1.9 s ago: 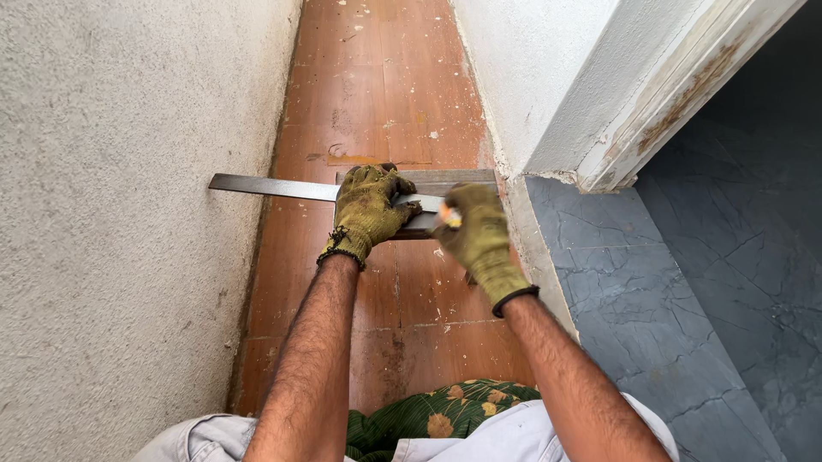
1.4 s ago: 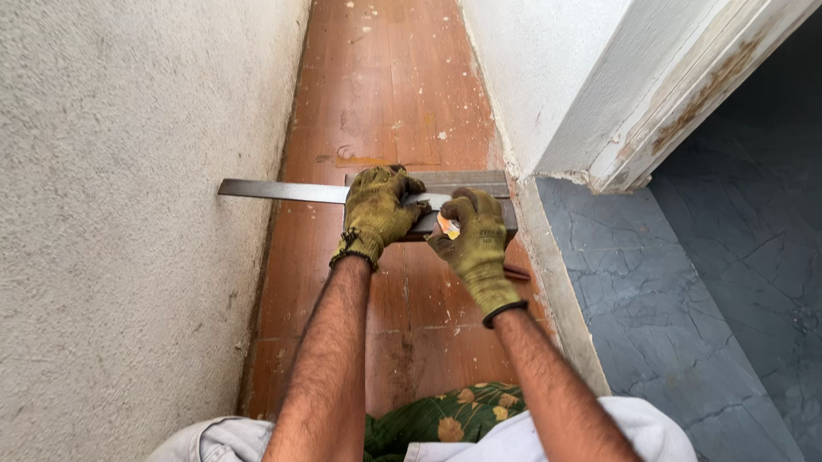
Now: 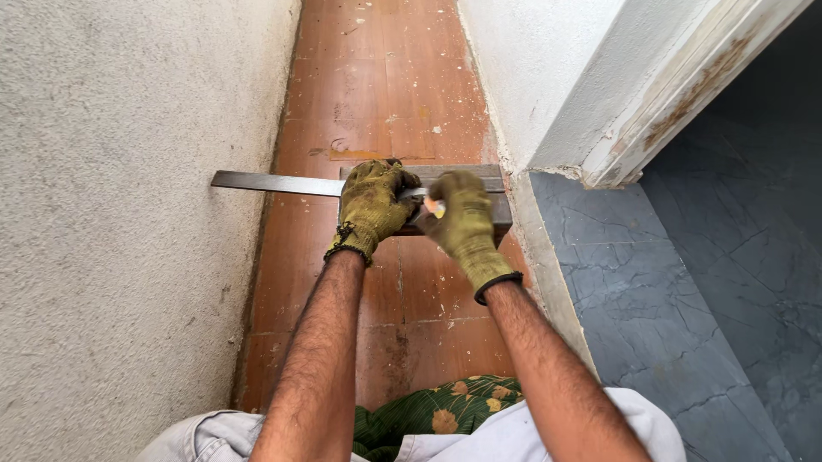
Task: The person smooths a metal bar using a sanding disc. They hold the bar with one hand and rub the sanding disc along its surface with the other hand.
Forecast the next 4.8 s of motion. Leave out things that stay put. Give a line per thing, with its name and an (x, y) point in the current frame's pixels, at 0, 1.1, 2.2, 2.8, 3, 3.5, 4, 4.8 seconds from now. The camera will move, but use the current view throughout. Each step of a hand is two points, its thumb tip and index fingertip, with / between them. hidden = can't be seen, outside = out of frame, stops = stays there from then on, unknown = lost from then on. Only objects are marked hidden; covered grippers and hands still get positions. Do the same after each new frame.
orange sanding disc: (434, 207) (481, 220) (464, 219) (440, 231) (440, 228) (524, 183) (467, 219) (457, 223)
left hand: (420, 206)/(412, 187) (427, 210)/(414, 190) (423, 212)/(412, 192) (422, 209)/(414, 190) (424, 209)/(417, 190) (424, 205)/(421, 188) (443, 218)/(435, 191) (436, 209)/(431, 192)
right hand: (436, 215)/(440, 195) (465, 238)/(471, 211) (451, 228)/(459, 208) (425, 244)/(436, 215) (433, 233)/(443, 213) (519, 178)/(517, 170) (461, 228)/(462, 202) (446, 234)/(452, 204)

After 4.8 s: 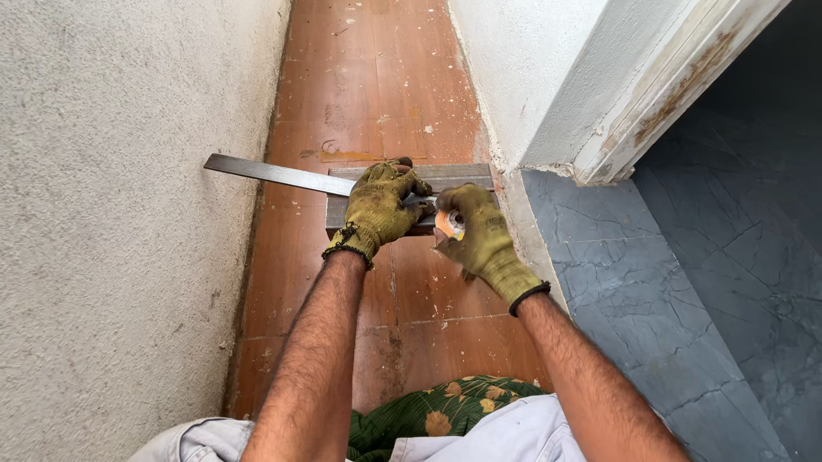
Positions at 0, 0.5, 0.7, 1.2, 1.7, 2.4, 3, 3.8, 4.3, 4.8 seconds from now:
orange sanding disc: (450, 223) (456, 207) (456, 208) (458, 208) (452, 202) (460, 204) (439, 220) (449, 207) (453, 220) (485, 202)
left hand: (429, 210)/(423, 192) (424, 206)/(421, 191) (423, 205)/(422, 190) (420, 203)/(422, 189) (414, 198)/(422, 189) (416, 199)/(401, 180) (417, 201)/(402, 182) (415, 201)/(400, 184) (417, 201)/(411, 180) (423, 208)/(418, 189)
right hand: (439, 234)/(444, 204) (444, 220)/(446, 201) (445, 217)/(447, 197) (444, 211)/(447, 198) (442, 210)/(450, 194) (444, 215)/(449, 201) (441, 214)/(441, 201) (438, 216)/(438, 206) (438, 232)/(443, 200) (473, 220)/(472, 182)

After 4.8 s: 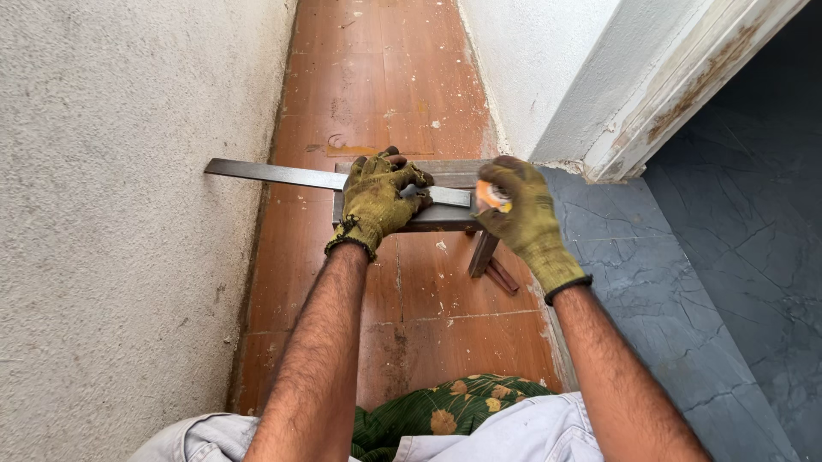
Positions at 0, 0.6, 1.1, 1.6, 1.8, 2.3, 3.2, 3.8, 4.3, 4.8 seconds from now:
orange sanding disc: (492, 196) (473, 214) (462, 219) (466, 211) (471, 216) (449, 217) (439, 206) (456, 195) (444, 202) (441, 213)
left hand: (430, 201)/(424, 182) (436, 200)/(420, 167) (435, 206)/(419, 164) (434, 199)/(423, 177) stops
right hand: (479, 214)/(480, 175) (459, 222)/(460, 200) (453, 234)/(454, 208) (451, 223)/(455, 199) (461, 223)/(461, 201) (439, 227)/(440, 200) (436, 210)/(437, 187) (439, 219)/(441, 195) (433, 217)/(441, 192) (439, 222)/(439, 197)

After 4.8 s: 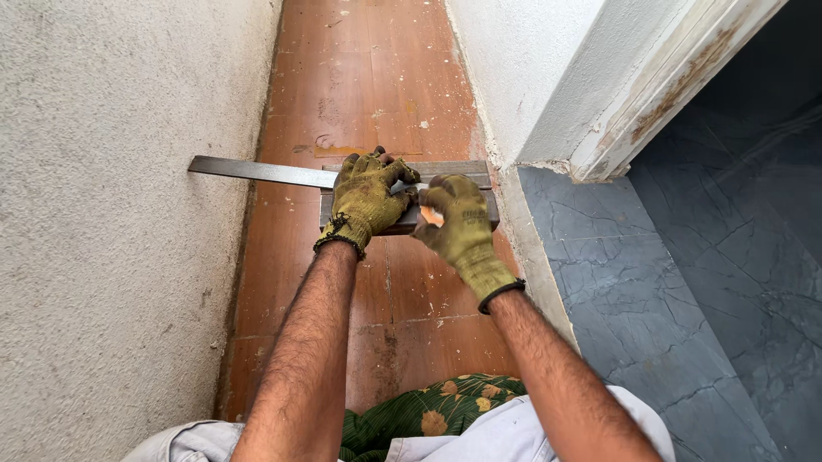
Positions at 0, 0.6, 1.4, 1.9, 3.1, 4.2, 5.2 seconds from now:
orange sanding disc: (432, 216) (464, 222) (451, 226) (454, 201) (454, 205) (449, 195) (429, 209)
right hand: (429, 225)/(429, 200) (455, 230)/(453, 206) (438, 232)/(437, 208) (430, 217)/(432, 193) (443, 216)/(446, 197) (435, 214)/(442, 195) (423, 214)/(425, 200)

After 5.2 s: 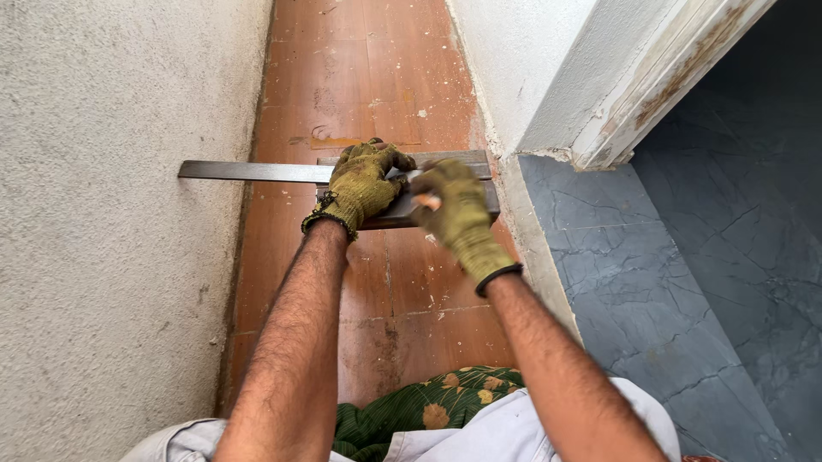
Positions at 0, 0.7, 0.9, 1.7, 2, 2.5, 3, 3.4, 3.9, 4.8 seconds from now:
orange sanding disc: (426, 201) (435, 197) (432, 204) (507, 183) (482, 196) (456, 212) (447, 217) (467, 210) (476, 200) (446, 192)
left hand: (409, 186)/(407, 170) (407, 185)/(408, 170) (409, 187)/(408, 170) (413, 192)/(408, 171) (415, 193)/(410, 177) (419, 194)/(406, 181) (409, 187)/(393, 169) (407, 179)/(380, 152) (403, 169)/(383, 151) (412, 184)/(396, 154)
right hand: (420, 207)/(422, 192) (426, 205)/(424, 189) (424, 204)/(425, 190) (491, 194)/(500, 172) (475, 202)/(476, 183) (441, 232)/(440, 205) (436, 234)/(430, 206) (454, 224)/(444, 203) (464, 205)/(467, 185) (439, 203)/(438, 176)

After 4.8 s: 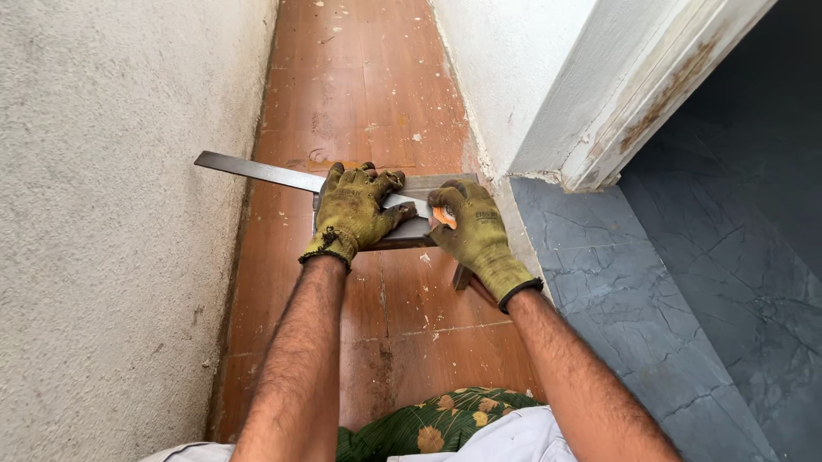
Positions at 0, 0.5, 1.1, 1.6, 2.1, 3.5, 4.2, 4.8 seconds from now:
orange sanding disc: (443, 216) (439, 208) (418, 223) (422, 224) (421, 218) (440, 198) (426, 200) (434, 192)
left hand: (411, 207)/(395, 178) (406, 195)/(391, 182) (401, 190)/(388, 174) stops
right hand: (436, 226)/(436, 200) (422, 225)/(425, 198) (413, 223)/(419, 203) (414, 228)/(416, 209) (413, 223)/(417, 200) (427, 215)/(435, 182) (419, 215)/(424, 181) (419, 209)/(423, 182)

